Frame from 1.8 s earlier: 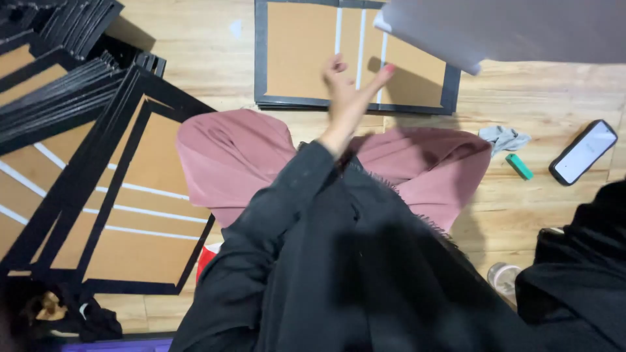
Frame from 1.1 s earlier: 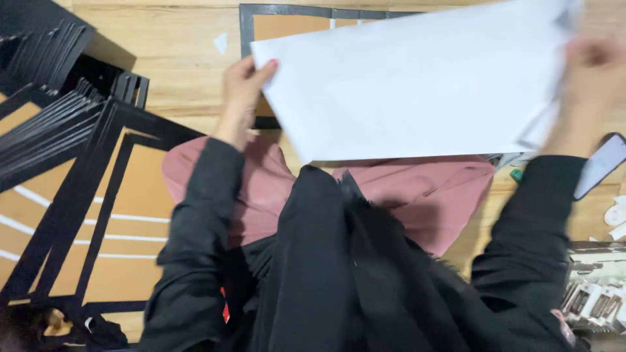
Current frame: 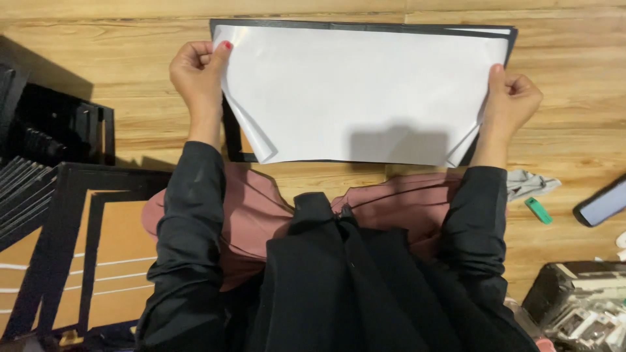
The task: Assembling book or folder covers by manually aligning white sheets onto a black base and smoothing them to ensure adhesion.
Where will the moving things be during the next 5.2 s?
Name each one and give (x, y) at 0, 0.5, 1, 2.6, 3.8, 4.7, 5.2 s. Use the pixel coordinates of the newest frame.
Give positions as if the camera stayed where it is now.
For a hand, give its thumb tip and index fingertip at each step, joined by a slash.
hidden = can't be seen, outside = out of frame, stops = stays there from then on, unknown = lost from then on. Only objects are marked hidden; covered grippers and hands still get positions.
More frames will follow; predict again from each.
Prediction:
left hand: (225, 44)/(218, 53) (230, 47)/(219, 61) (231, 48)/(216, 67) (232, 48)/(216, 68) (355, 85)/(346, 52) (369, 135)/(359, 83) (262, 108)/(223, 81)
right hand: (499, 68)/(501, 91) (498, 70)/(502, 94) (496, 70)/(497, 87) (493, 70)/(500, 93) (353, 78)/(377, 53) (344, 103)/(356, 66) (458, 120)/(500, 110)

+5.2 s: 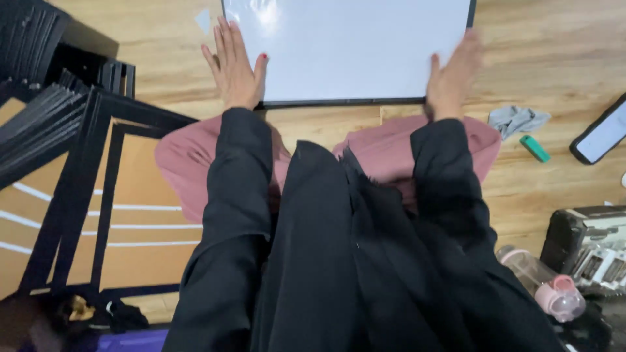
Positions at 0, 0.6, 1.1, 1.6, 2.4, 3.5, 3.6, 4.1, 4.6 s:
left hand: (262, 52)/(228, 26) (294, 21)/outside (246, 25)/(219, 0) (246, 26)/(217, 18) (242, 58)/(219, 32) (264, 65)/(255, 29) (347, 51)/(342, 11) (215, 21)/(178, 2) (269, 28)/outside
right hand: (438, 55)/(474, 38) (408, 1)/outside outside (465, 4)/(468, 10) (462, 40)/(497, 36) (454, 45)/(477, 26) (370, 40)/(386, 13) (504, 46)/(541, 28) (517, 116)/(524, 114)

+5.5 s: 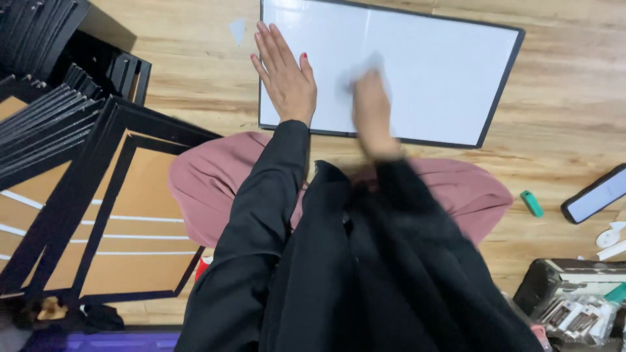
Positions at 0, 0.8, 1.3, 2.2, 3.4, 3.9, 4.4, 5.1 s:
grey cloth: (362, 74) (398, 125) (419, 136) (493, 58) (295, 111) (344, 45) (292, 150) (529, 189)
left hand: (300, 51)/(272, 26) (338, 67)/(333, 30) (341, 70)/(329, 26) (339, 64)/(319, 24) (268, 48)/(275, 29) (218, 13)/(259, 5) (245, 22)/(252, 7) (274, 20)/(265, 21)
right hand: (366, 94)/(356, 90) (394, 122)/(389, 121) (413, 133)/(413, 123) (461, 71)/(452, 62) (289, 119)/(284, 117) (364, 48)/(360, 37) (305, 145)/(304, 145) (532, 170)/(569, 156)

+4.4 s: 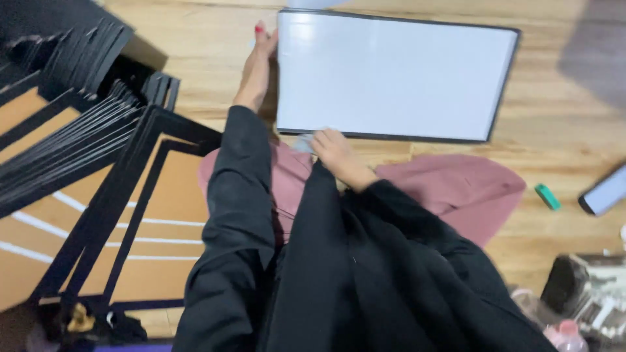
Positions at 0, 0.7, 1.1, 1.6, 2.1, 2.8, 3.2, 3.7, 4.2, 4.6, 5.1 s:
white glossy sheet: (393, 76) (390, 77) (397, 78) (407, 102) (410, 115) (395, 97) stops
stack of black-edged cover boards: (393, 78) (390, 80) (396, 80) (408, 98) (414, 103) (390, 90) stops
grey cloth: (306, 143) (501, 163) (490, 131) (484, 117) (486, 127) (498, 95) (433, 105) (427, 102) (445, 129) (445, 136) (439, 125)
left hand: (261, 33)/(265, 24) (285, 34)/(276, 37) (298, 26)/(279, 34) (285, 82)/(269, 62) (282, 115)/(273, 90) (352, 84)/(340, 55) (472, 147)/(486, 148) (480, 140)/(486, 138) (510, 175)/(502, 177) (502, 158)/(490, 180) (500, 162)/(491, 146)
right hand: (317, 145)/(316, 145) (538, 160)/(574, 144) (525, 117)/(574, 90) (521, 95)/(520, 82) (512, 128)/(532, 111) outside/(619, 95) (503, 260)/(508, 172) (567, 208)/(541, 152) (465, 251)/(476, 167) (546, 242)/(492, 187) (474, 187)/(511, 162)

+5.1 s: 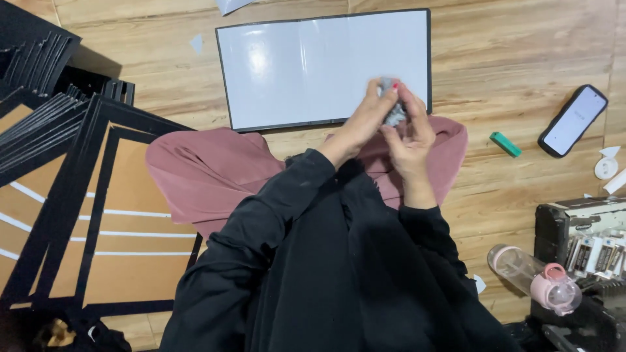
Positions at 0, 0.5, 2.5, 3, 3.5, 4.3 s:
grey cloth: (391, 101) (409, 57) (518, 109) stops
black-edged brown cover board: (142, 225) (142, 225) (63, 234) (204, 33) (325, 59) (323, 55)
left hand: (402, 88)/(401, 83) (358, 97)/(369, 81) outside/(7, 351) outside (222, 70)/(218, 64) (228, 18)/outside
right hand: (389, 119)/(411, 86) (454, 67)/(449, 57) (144, 116)/(142, 111) outside (423, 46)/(429, 38) (417, 37)/(443, 15)

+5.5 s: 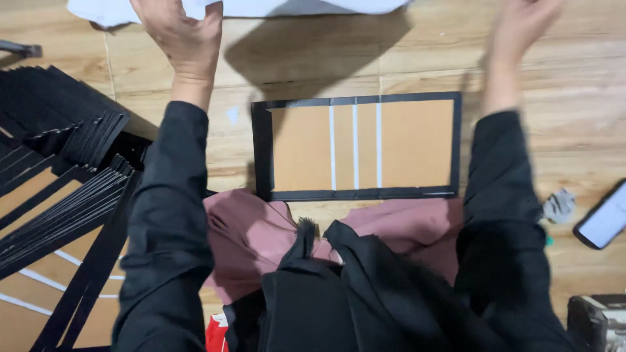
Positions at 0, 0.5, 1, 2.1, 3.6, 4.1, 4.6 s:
white glossy sheet: hidden hidden (365, 137) (351, 137) (351, 136) (347, 137) (346, 142)
right hand: (469, 11)/outside (369, 101)/(406, 105) (517, 125)/(532, 124) (458, 115)/(464, 120) (454, 118)/(461, 119) (457, 119)/(462, 123) (457, 123)/(470, 117)

